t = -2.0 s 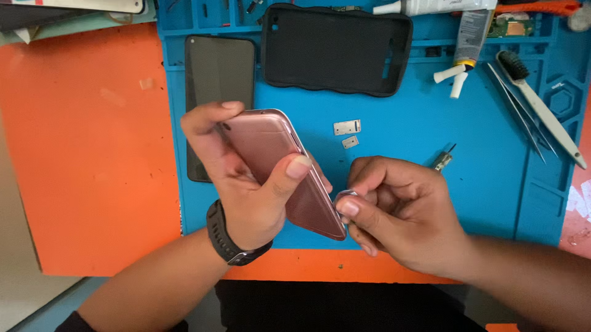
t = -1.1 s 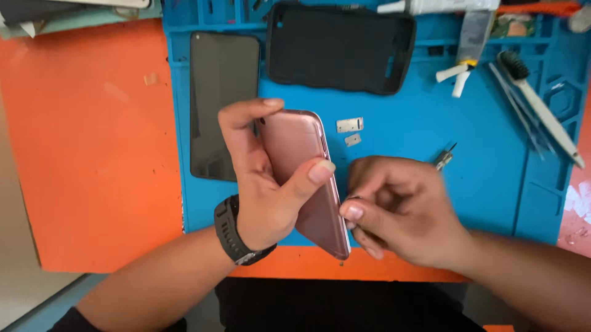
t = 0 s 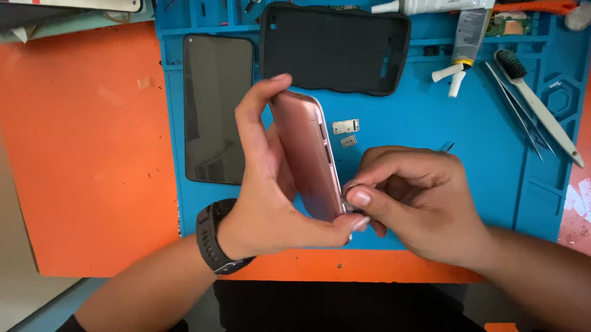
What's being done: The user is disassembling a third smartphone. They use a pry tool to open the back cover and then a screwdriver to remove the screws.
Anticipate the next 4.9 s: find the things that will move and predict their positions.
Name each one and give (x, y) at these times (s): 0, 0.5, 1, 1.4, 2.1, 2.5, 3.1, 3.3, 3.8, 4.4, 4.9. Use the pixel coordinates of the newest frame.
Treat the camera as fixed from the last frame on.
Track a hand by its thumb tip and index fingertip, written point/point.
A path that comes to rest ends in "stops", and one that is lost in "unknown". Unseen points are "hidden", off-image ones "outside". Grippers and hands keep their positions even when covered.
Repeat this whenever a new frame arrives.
smartphone body: (311, 161) (315, 171) (322, 174) (320, 170) (331, 178) (333, 182) (349, 195) (350, 197) (361, 204) (329, 176) (280, 157)
pink phone back cover: (307, 159) (310, 169) (318, 173) (315, 168) (327, 178) (331, 182) (347, 195) (347, 197) (358, 204) (327, 178) (274, 159)
flat metal pry tool: (355, 190) (362, 200) (364, 198) (371, 191) (375, 194) (386, 200) (399, 182) (413, 199) (419, 197) (469, 165) (378, 177)
left hand: (361, 216)/(291, 83) (368, 210)/(301, 105) (374, 223)/(306, 105) (370, 219)/(293, 93) (379, 235)/(313, 116) (384, 235)/(331, 124) (389, 249)/(354, 139) (384, 255)/(355, 140) (385, 255)/(370, 154) (346, 207)/(295, 124) (291, 155)/(268, 80)
right hand: (355, 196)/(348, 189) (352, 207)/(351, 194) (352, 204)/(358, 194) (359, 202)/(358, 186) (365, 206)/(365, 204) (357, 207)/(361, 201) (377, 191)/(388, 191) (372, 204)/(385, 196) (385, 206)/(410, 214) (458, 154)/(420, 134) (330, 243)/(329, 149)

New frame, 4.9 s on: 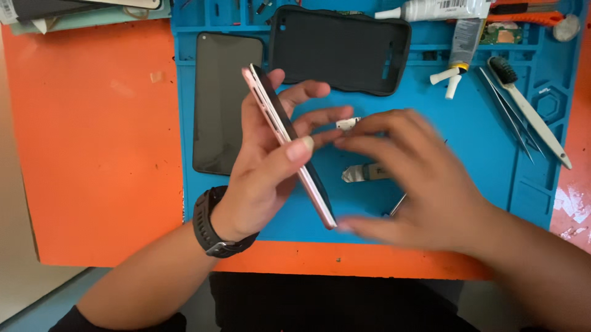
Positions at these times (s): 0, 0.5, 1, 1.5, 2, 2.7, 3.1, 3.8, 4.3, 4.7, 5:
smartphone body: (293, 148) (313, 158) (242, 116) (252, 118) (299, 146) (299, 144) (305, 148) (296, 144) (291, 135) (263, 129) (299, 124)
pink phone back cover: (287, 149) (309, 161) (232, 120) (248, 123) (295, 147) (293, 144) (299, 148) (291, 146) (286, 137) (258, 131) (293, 125)
flat metal pry tool: (383, 171) (383, 171) (368, 173) (379, 175) (367, 182) (372, 181) (369, 190) (368, 195) (371, 197) (346, 184) (383, 182)
left hand: (304, 146)/(284, 76) (335, 174)/(294, 83) (225, 97)/(238, 76) (269, 118)/(231, 73) (340, 165)/(278, 96) (341, 168)/(271, 95) (346, 173)/(284, 105) (335, 163)/(278, 101) (321, 151)/(265, 88) (292, 141)/(256, 46) (328, 141)/(267, 77)
right hand: (336, 233)/(337, 144) (346, 184)/(326, 147) (354, 177)/(362, 166) (364, 185)/(356, 170) (358, 192)/(354, 183) (358, 189)/(362, 182) (354, 200)/(355, 192) (352, 206)/(357, 203) (346, 212)/(354, 194) (341, 197)/(344, 182) (343, 207)/(352, 139)

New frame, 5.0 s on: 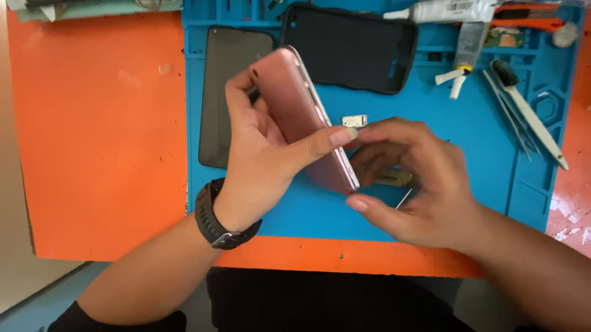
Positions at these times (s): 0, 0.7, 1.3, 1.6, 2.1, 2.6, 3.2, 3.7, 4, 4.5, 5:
smartphone body: (307, 120) (315, 114) (323, 116) (323, 113) (321, 118) (306, 144) (301, 114) (307, 112) (305, 109) (306, 109) (279, 97)
pink phone back cover: (302, 120) (315, 112) (323, 115) (323, 112) (321, 116) (333, 101) (306, 189) (309, 192) (307, 185) (309, 188) (341, 139)
left hand: (336, 137)/(277, 73) (347, 146)/(336, 78) (353, 149)/(328, 77) (346, 150)/(329, 76) (358, 169)/(347, 89) (264, 111)/(301, 67) (193, 199)/(318, 87) (219, 206)/(279, 133) (220, 196)/(273, 136) (223, 205)/(273, 133) (228, 161)/(294, 66)
right hand: (349, 203)/(359, 135) (334, 187)/(365, 108) (348, 176)/(375, 98) (339, 173)/(374, 108) (350, 185)/(384, 115) (358, 169)/(385, 134) (389, 255)/(372, 229) (388, 258)/(373, 227) (392, 244)/(370, 216) (395, 250)/(372, 221) (409, 208)/(401, 199)

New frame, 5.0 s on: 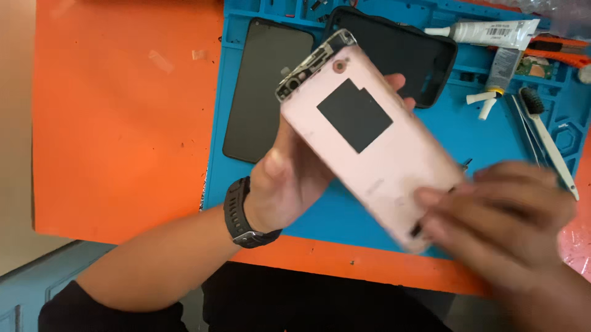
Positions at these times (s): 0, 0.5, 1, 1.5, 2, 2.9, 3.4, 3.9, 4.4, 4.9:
smartphone body: (332, 97) (343, 136) (349, 137) (346, 137) (346, 138) (346, 138) (333, 126) (311, 100) (319, 110) (331, 104)
pink phone back cover: (376, 146) (384, 163) (414, 192) (415, 186) (414, 187) (412, 186) (422, 117) (445, 73) (397, 58) (402, 56)
left hand: (277, 155)/(345, 68) (369, 141)/(343, 69) (373, 240)/(351, 69) (376, 227)/(345, 70) (380, 224)/(345, 72) (379, 223)/(343, 72) (303, 146)/(299, 67) (273, 58)/(316, 52) (281, 64)/(340, 66) (313, 83)/(309, 66)
right hand: (438, 222)/(434, 212) (445, 193)/(437, 153) (461, 166)/(437, 147) (455, 164)/(426, 146) (453, 163)/(425, 148) (449, 164)/(422, 148) (490, 139)/(485, 109) (495, 77)/(516, 51) (442, 49)/(462, 18) (416, 128)/(430, 109)

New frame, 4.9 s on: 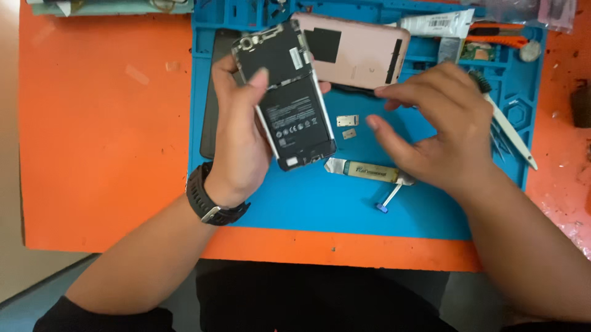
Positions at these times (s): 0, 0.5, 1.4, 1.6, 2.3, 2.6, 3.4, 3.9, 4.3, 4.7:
smartphone body: (285, 96) (339, 110) (291, 101) (284, 97) (303, 129) stops
metal screwdriver with blue cap: (399, 186) (399, 186) (408, 171) (410, 171) (467, 98) (411, 128) (402, 140) (394, 142) stops
left hand: (263, 77)/(263, 65) (317, 118)/(311, 56) (271, 79)/(287, 62) (264, 73)/(288, 56) (323, 129)/(341, 93) (321, 134)/(344, 90) (320, 133)/(341, 95) (321, 129)/(343, 104) (316, 132)/(341, 108) (315, 132)/(340, 107)
right hand: (369, 113)/(379, 95) (363, 140)/(380, 91) (414, 205)/(391, 192) (407, 199)/(392, 188) (495, 98)/(510, 74) (432, 134)/(466, 134) (409, 152)/(427, 162) (398, 161)/(410, 153) (387, 163)/(407, 159) (386, 162)/(407, 160)

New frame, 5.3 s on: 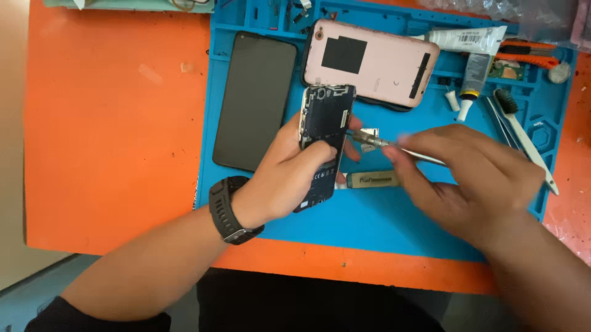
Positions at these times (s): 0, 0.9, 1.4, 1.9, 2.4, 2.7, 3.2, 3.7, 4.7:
smartphone body: (324, 147) (327, 146) (335, 159) (332, 152) (342, 164) (343, 165) (340, 157) (342, 161) (336, 155)
metal screwdriver with blue cap: (411, 153) (413, 151) (420, 164) (434, 163) (414, 163) (420, 161) (437, 167) (420, 182) (437, 153)
left hand: (335, 145)/(357, 119) (339, 147)/(360, 126) (348, 159)/(373, 127) (348, 151)/(364, 108) (339, 126)/(358, 110) (337, 127)/(358, 107) (330, 127)/(349, 102) (340, 149)/(351, 108) (332, 118)/(329, 85)
right hand: (388, 152)/(405, 141) (390, 176)/(409, 118) (416, 173)/(420, 164) (419, 170)/(437, 161) (406, 171)/(414, 151) (417, 167)/(426, 157) (427, 167)/(451, 170) (404, 184)/(421, 190) (432, 156)/(442, 148)

